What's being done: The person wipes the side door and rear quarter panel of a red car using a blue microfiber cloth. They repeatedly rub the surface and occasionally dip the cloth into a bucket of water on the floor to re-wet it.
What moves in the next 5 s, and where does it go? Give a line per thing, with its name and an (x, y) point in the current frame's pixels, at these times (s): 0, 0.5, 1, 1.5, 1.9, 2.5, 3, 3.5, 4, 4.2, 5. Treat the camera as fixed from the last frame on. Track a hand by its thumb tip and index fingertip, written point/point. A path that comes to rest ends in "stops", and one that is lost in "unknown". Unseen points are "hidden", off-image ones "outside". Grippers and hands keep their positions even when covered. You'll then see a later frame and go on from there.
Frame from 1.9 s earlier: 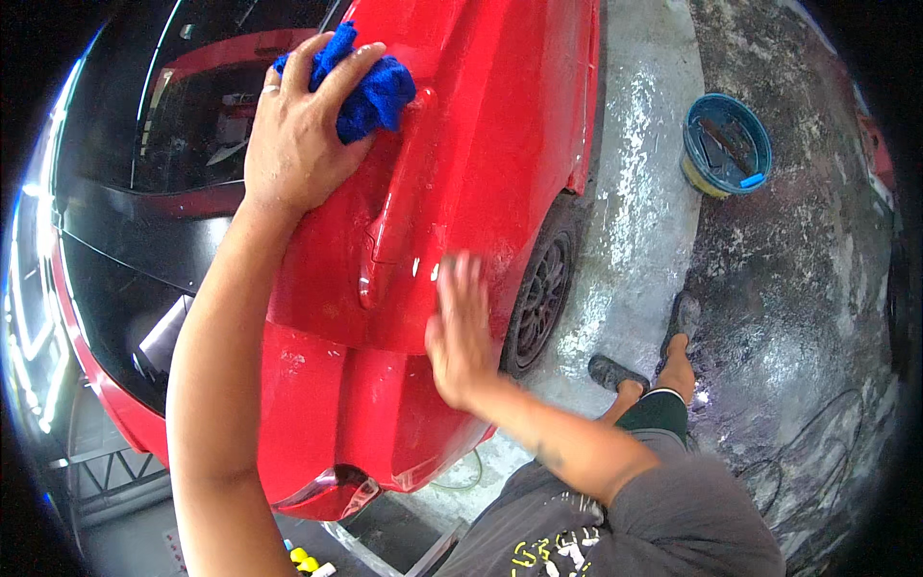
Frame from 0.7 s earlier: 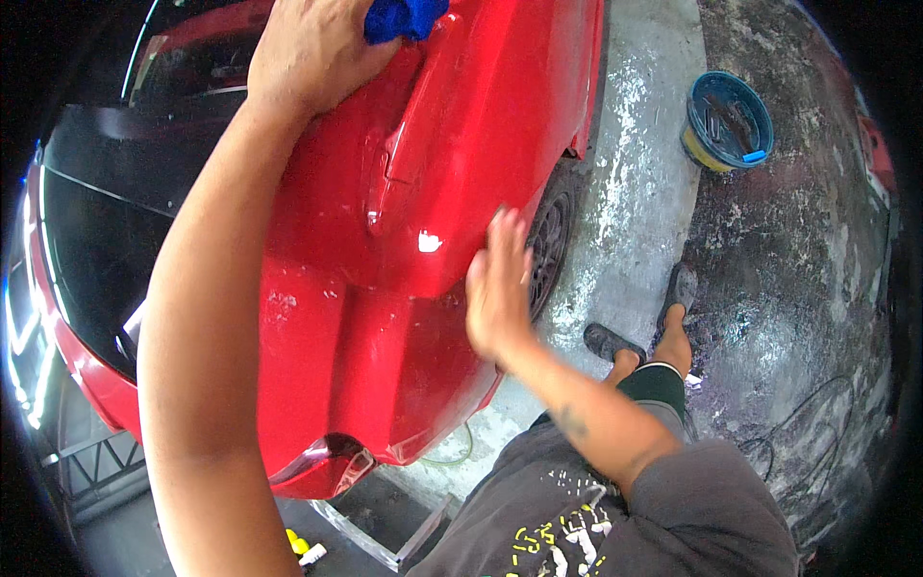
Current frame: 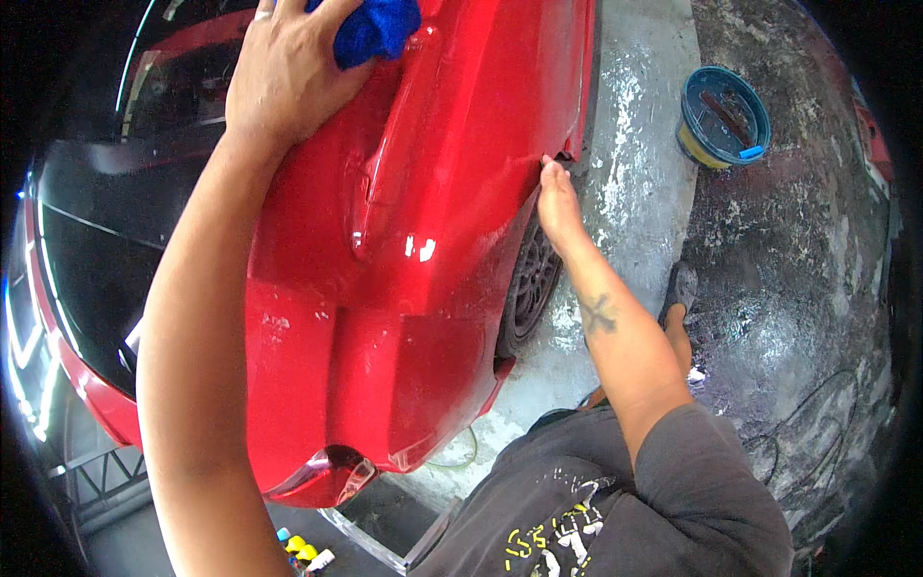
blue microfiber cloth: (375, 29) (337, 45) (320, 64) (317, 67) (316, 69) (309, 88) (346, 53) (370, 28) (377, 29) (373, 22) (382, 31)
gray-green sanding pad: hidden hidden hidden hidden hidden hidden hidden (489, 231) (454, 257) hidden hidden
left hand: (347, 57)/outside (329, 76)/outside (320, 103)/(343, 26) (329, 116)/(334, 35) (327, 116)/(335, 39) (322, 132)/(332, 61) (329, 97)/(373, 13) (355, 60)/outside (361, 58)/outside (356, 46)/outside (386, 74)/(391, 9)
right hand: (536, 167)/(540, 156) (524, 152)/(537, 142) (542, 142)/(548, 141) (556, 105)/(561, 108) (552, 92)/(560, 95) (517, 181)/(531, 173) (476, 235)/(502, 200) (446, 301)/(475, 252) (446, 314)/(461, 262) (450, 213)/(475, 161) (567, 106)/(577, 85)

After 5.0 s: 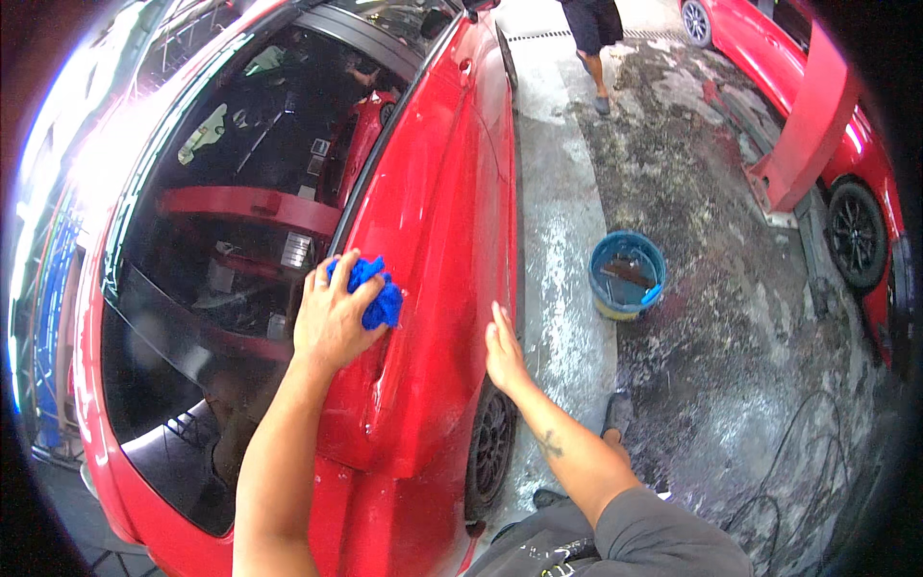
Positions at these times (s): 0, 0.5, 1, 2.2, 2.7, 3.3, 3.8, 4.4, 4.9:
blue microfiber cloth: (371, 293) (359, 284) (380, 217) (328, 364) stops
left hand: (373, 323)/(377, 279) (362, 307)/(360, 278) (386, 244)/(389, 220) (357, 392)/(342, 365) stops
right hand: (486, 326)/(493, 305) (715, 409)/(713, 416) (722, 401)/(720, 398) (702, 435)/(699, 433) (707, 460)/(703, 457) (707, 456)/(705, 449) (696, 464)/(702, 452) stops

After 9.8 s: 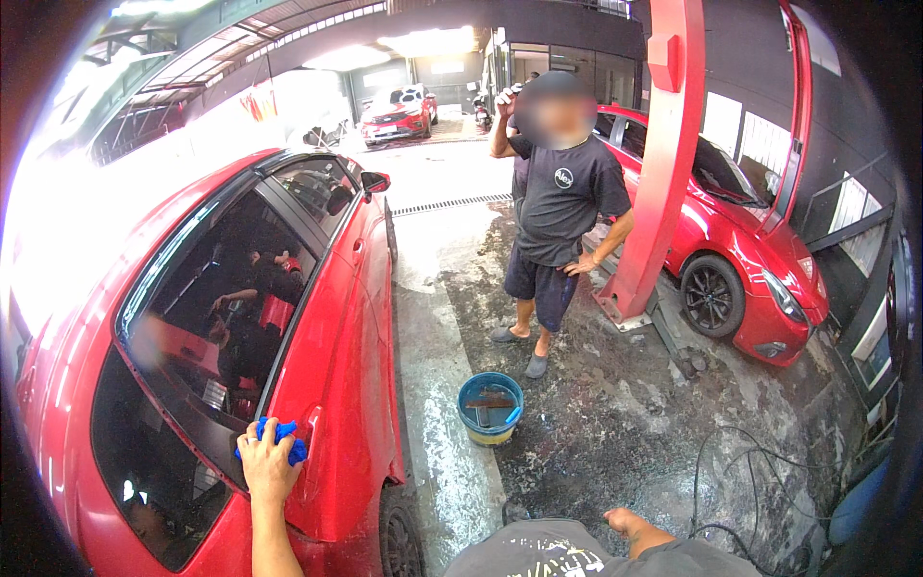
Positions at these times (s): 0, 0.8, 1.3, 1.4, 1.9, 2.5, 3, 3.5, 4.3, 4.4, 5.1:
blue microfiber cloth: (281, 441) (279, 442) (290, 410) (297, 406) (306, 340) (319, 313) (319, 316) (319, 317) (323, 312) (322, 312) (330, 299)
gray-green sanding pad: hidden hidden (550, 470) (521, 453) (383, 404) (344, 395) (348, 374) (352, 355) (345, 363) (344, 364) (355, 338)
left hand: (297, 466)/(291, 441) (297, 464)/(290, 439) (298, 426)/(305, 406) (306, 419)/(308, 406) (312, 354)/(312, 340) (321, 322)/(320, 309) (323, 325)/(319, 312) (322, 326)/(321, 313) (327, 321)/(324, 309) (325, 321)/(323, 309) (333, 310)/(330, 298)
right hand: (604, 518)/(601, 518) (590, 513)/(590, 516) (551, 454)/(546, 455) (522, 435)/(514, 439) (382, 388)/(377, 392) (333, 413)/(333, 395) (334, 392)/(338, 374) (338, 373)/(344, 356) (340, 337)/(348, 326) (333, 376)/(338, 362) (346, 345)/(348, 336)

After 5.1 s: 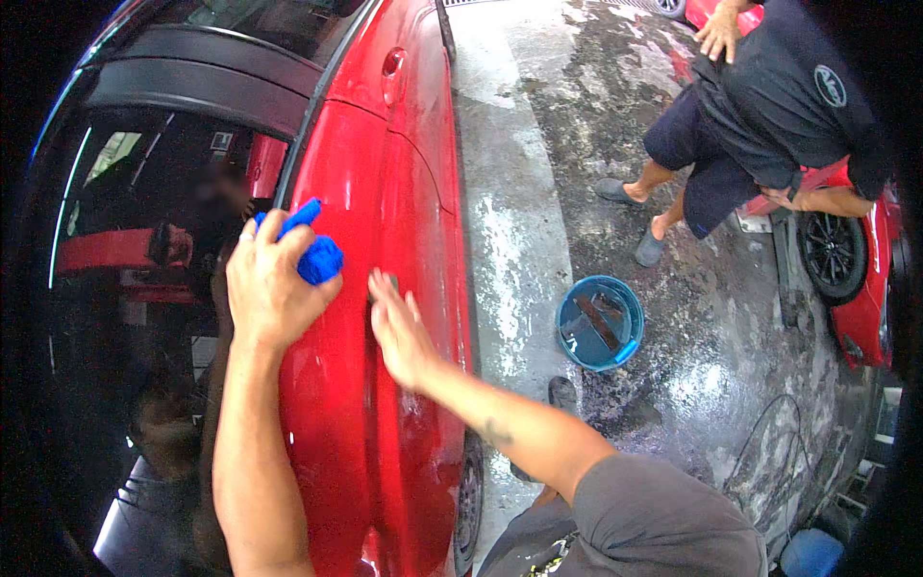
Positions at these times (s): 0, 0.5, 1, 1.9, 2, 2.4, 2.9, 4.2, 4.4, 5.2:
blue microfiber cloth: (307, 245) (280, 238) (286, 251) (280, 294) (291, 291) (292, 281) (292, 287) (585, 328) (575, 346) (499, 286)
gray-green sanding pad: (387, 288) (426, 413) (362, 478) (353, 295) hidden hidden hidden (607, 321) (607, 319) (606, 304)
left hand: (321, 272)/(306, 247) (304, 261)/(276, 230) (304, 269)/(276, 233) (303, 300)/(280, 286) (308, 297)/(290, 286) (312, 286)/(296, 275) (311, 291)/(294, 282) (595, 344)/(587, 328) (585, 358)/(586, 340) (513, 278)/(498, 261)
right hand: (369, 316)/(372, 280) (446, 410)/(423, 374) (362, 513)/(364, 462) (349, 329)/(360, 284) (368, 187)/(374, 174) (366, 187)/(386, 168) (364, 206)/(380, 181) (608, 338)/(610, 334) (596, 337)/(594, 332) (617, 288)/(603, 284)

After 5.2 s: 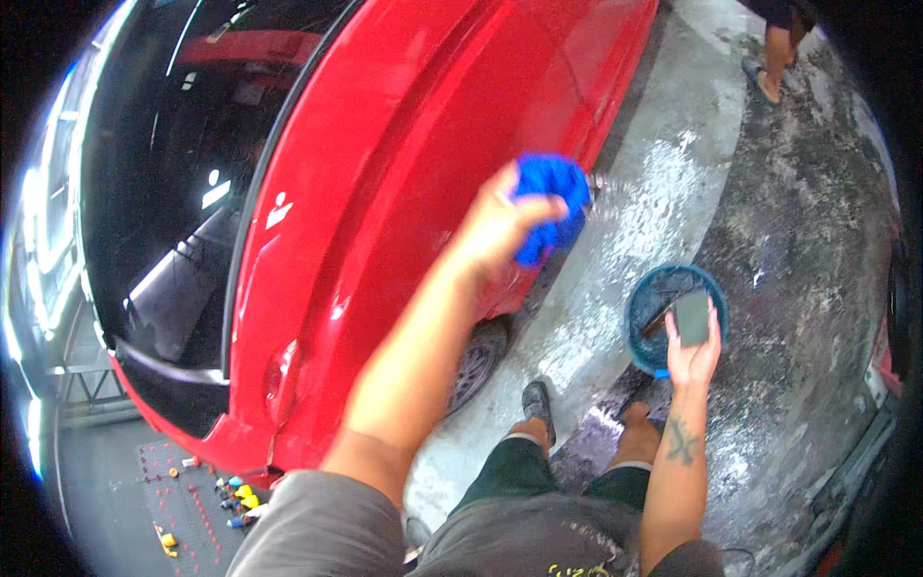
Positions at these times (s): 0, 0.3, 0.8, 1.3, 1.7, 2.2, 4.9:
blue microfiber cloth: (548, 206) (234, 177) (281, 150) (284, 147) (283, 153) (286, 148) hidden
gray-green sanding pad: (692, 319) (496, 254) (388, 274) (416, 204) (445, 138) (496, 126) hidden
left hand: (567, 207)/(569, 178) (262, 196)/(232, 150) (282, 162)/(282, 127) (289, 163)/(290, 125) stops
right hand: (715, 313)/(707, 295) (503, 239)/(506, 223) (367, 307)/(391, 273) (412, 194)/(441, 159) (406, 201)/(437, 165) (462, 167)/(489, 141) (446, 319)/(467, 301)

